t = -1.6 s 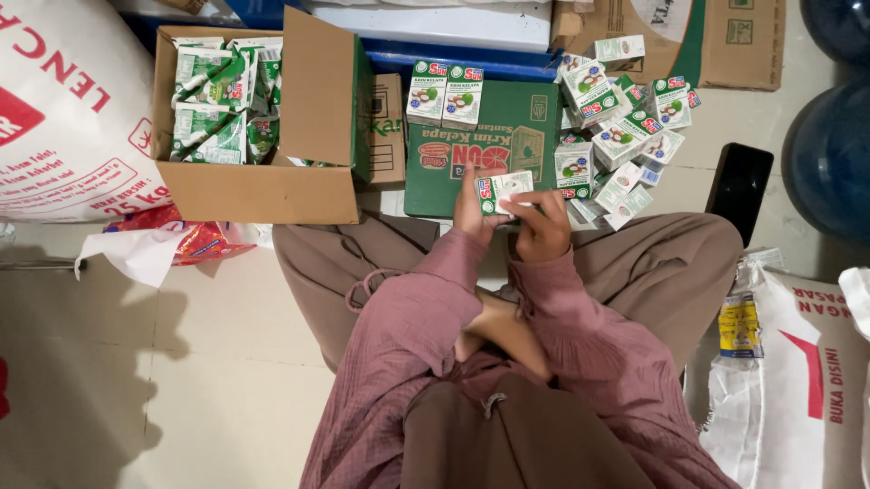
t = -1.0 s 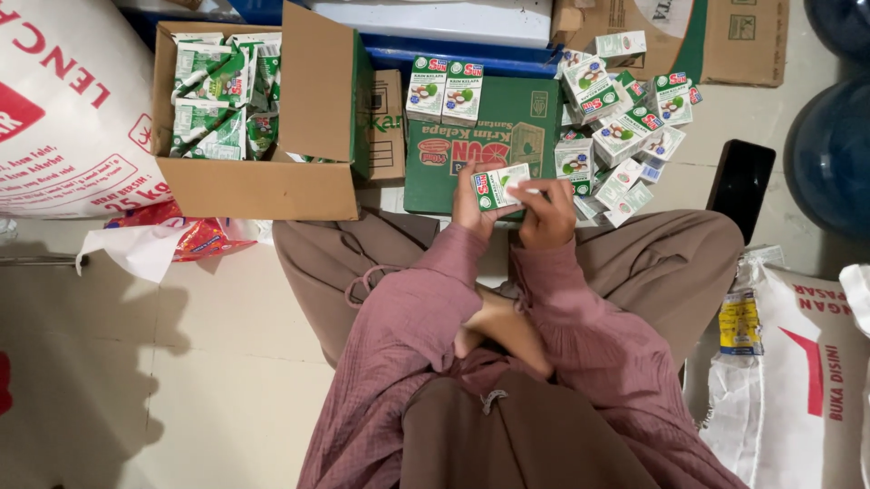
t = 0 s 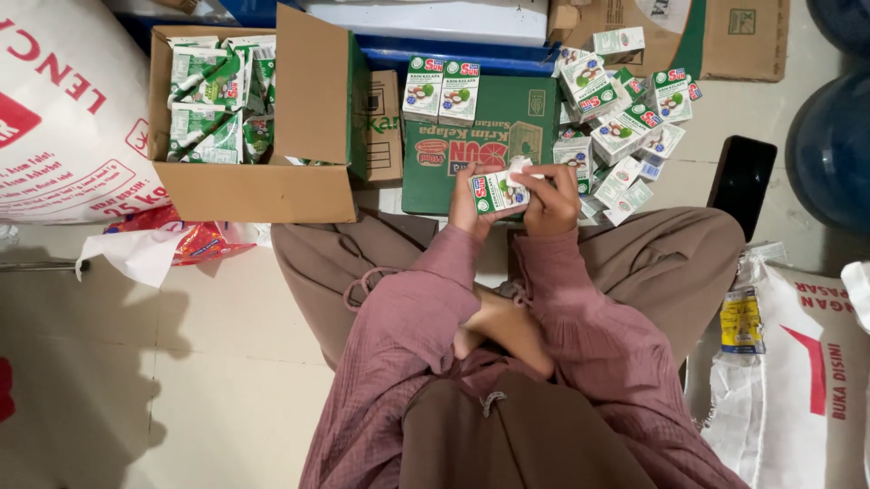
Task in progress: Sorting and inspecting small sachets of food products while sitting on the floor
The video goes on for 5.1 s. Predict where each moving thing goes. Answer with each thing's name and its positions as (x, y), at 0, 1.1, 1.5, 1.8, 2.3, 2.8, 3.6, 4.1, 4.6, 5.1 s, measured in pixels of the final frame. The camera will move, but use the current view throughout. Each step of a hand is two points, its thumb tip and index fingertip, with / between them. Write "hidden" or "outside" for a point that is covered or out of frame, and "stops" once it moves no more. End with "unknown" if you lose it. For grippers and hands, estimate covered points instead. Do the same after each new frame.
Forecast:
small green and white coconut cream carton: (499, 192) (482, 185) (487, 185) (495, 187) (497, 195) (501, 187) (498, 195) (497, 192) (491, 190) (484, 181)
small white tissue: (519, 166) (501, 194) (494, 188) (491, 168) (491, 179) (477, 198) (517, 170) (486, 200) (466, 214) (470, 211)
left hand: (471, 163)/(499, 168) (444, 165)/(475, 167) (452, 159)/(486, 163) (467, 163)/(501, 165) (475, 161)/(498, 162) (452, 162)/(503, 163) (488, 181)/(501, 164) (472, 173)/(502, 161) (465, 173)/(494, 158) (455, 165)/(484, 150)
right hand: (539, 173)/(511, 179) (524, 201)/(492, 198) (515, 195)/(487, 196) (509, 180)/(485, 181) (507, 188)/(482, 188) (494, 205)/(469, 199) (515, 183)/(508, 174) (495, 203)/(480, 193) (477, 219)/(463, 214) (480, 218)/(467, 214)

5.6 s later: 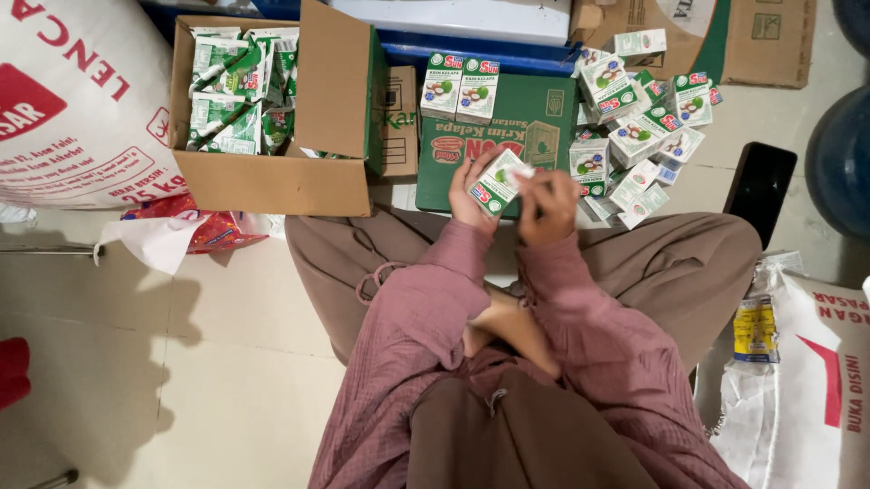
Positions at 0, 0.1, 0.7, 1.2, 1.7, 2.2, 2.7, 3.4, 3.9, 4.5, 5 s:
small green and white coconut cream carton: (499, 183) (499, 186) (508, 186) (510, 189) (507, 188) (502, 191) (502, 192) (512, 196) (511, 195) (514, 192) (515, 189)
small white tissue: (521, 173) (528, 173) (485, 204) (515, 192) (507, 203) (543, 182) (532, 178) (537, 173) (534, 172) stops
left hand: (467, 161)/(498, 148) (469, 161)/(501, 149) (477, 158)/(511, 153) (476, 159)/(517, 155) (468, 157)/(514, 155) (459, 157)/(509, 153) (459, 158)/(510, 154) (475, 159)/(526, 161) (474, 158)/(524, 159) (498, 174)/(519, 156) (484, 168)/(522, 162)
right hand: (525, 185)/(513, 181) (524, 190)/(514, 180) (489, 214)/(485, 208) (511, 198)/(511, 190) (501, 205)/(506, 199) (534, 184)/(534, 181) (532, 182)/(531, 181) (538, 180)/(537, 176) (536, 182)/(533, 175) (529, 186)/(525, 179) (530, 184)/(520, 177)

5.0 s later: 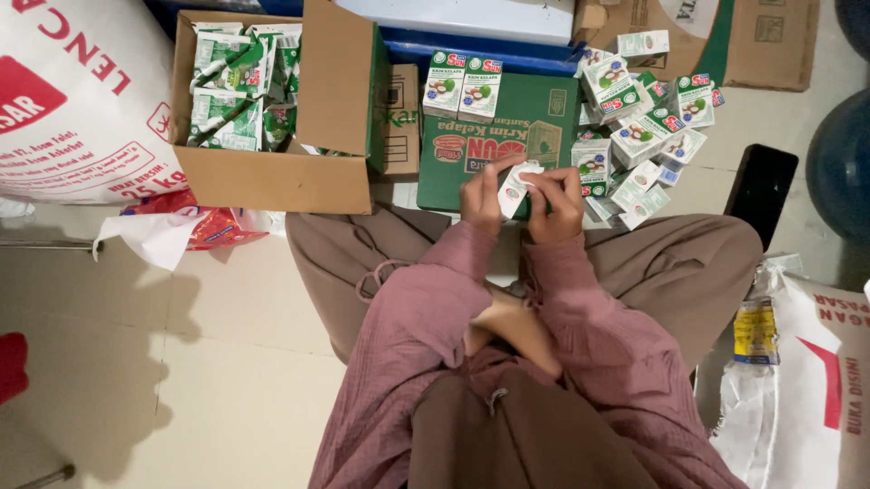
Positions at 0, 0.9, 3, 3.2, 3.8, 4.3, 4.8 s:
small white tissue: (530, 173) (513, 171) (525, 177) (525, 176) (511, 186) (499, 196) (502, 191)
left hand: (485, 167)/(523, 161) (488, 167)/(523, 155) (511, 164)/(521, 153) (511, 161)/(521, 152) (468, 157)/(509, 139) (468, 159)/(506, 139) (463, 164)/(497, 133)
right hand: (531, 183)/(522, 177) (512, 179)/(507, 175) (724, 160)/(799, 144) (599, 169)/(616, 139) (484, 236)/(486, 178) (496, 217)/(492, 162) (493, 230)/(484, 176)

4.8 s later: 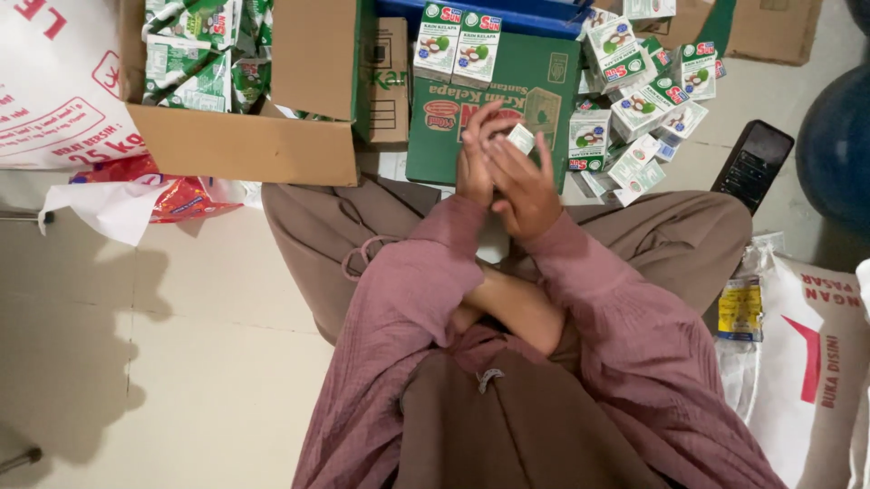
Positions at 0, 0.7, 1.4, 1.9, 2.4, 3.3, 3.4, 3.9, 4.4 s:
small green and white coconut cream carton: (514, 147) (510, 155) (511, 156) (509, 160) (516, 164) (517, 168) (518, 162) (519, 164) (496, 151)
small white tissue: (504, 167) (508, 159) (499, 157) (496, 159) (508, 165) (527, 165) (506, 189) (506, 188) (507, 174)
left hand: (461, 135)/(498, 101) (460, 137)/(496, 106) (461, 138)/(515, 111) (462, 141)/(512, 109) (466, 145)/(506, 104) (469, 151)/(521, 116) (469, 155)/(522, 116) (470, 148)/(516, 113) (443, 148)/(485, 118)
right hand: (494, 209)/(485, 149) (511, 179)/(503, 136) (500, 172)/(488, 173) (509, 168)/(493, 176) (522, 168)/(503, 175) (535, 166)/(520, 173) (517, 178)/(502, 182) stops

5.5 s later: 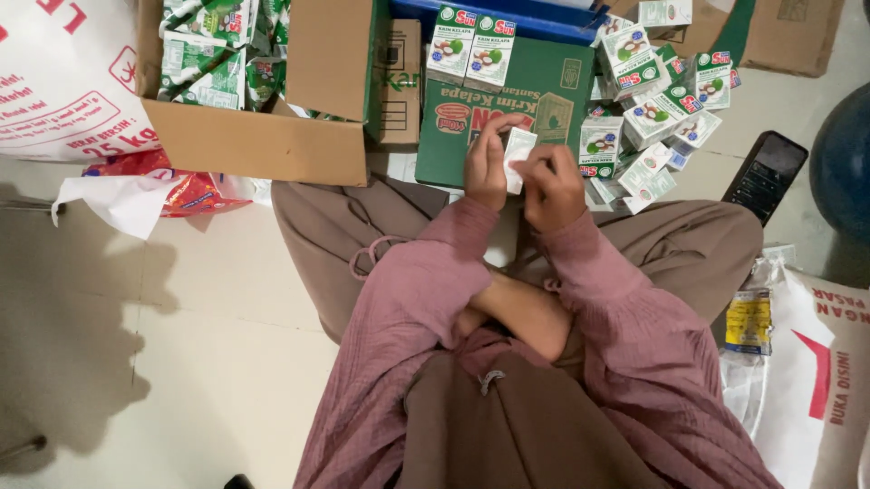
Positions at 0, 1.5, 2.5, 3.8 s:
small white tissue: (515, 178) (530, 142) (519, 175) (541, 136)
right hand: (521, 168)/(513, 171) (525, 155)/(523, 151) (510, 180)/(512, 177) (528, 152)/(525, 145)

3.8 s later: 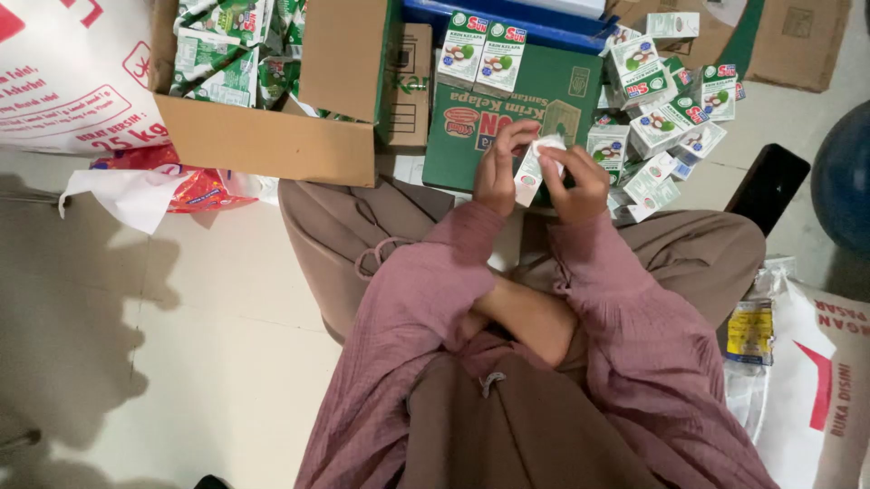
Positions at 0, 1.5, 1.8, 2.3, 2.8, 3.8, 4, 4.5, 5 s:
small green and white coconut cream carton: (533, 173) (540, 166) (542, 160) (541, 148) (545, 156) (546, 138) stops
small white tissue: (549, 145) (558, 139) (540, 181) (576, 148) (568, 140) (528, 164) (543, 155) (526, 145) (528, 137)
left hand: (496, 148)/(533, 126) (562, 214)/(531, 137) (534, 185)/(540, 144) (530, 171)/(545, 133) (552, 185)/(531, 121) (524, 177)/(523, 118) (532, 176)/(528, 120) (534, 169)/(529, 128) (533, 174)/(518, 136)
right hand: (537, 161)/(533, 154) (552, 148)/(549, 142) (532, 173)/(531, 169) (569, 155)/(575, 140) (574, 147)/(570, 139) (520, 173)/(523, 172) (540, 165)/(536, 161) (520, 156)/(518, 154) (527, 147)/(527, 144)

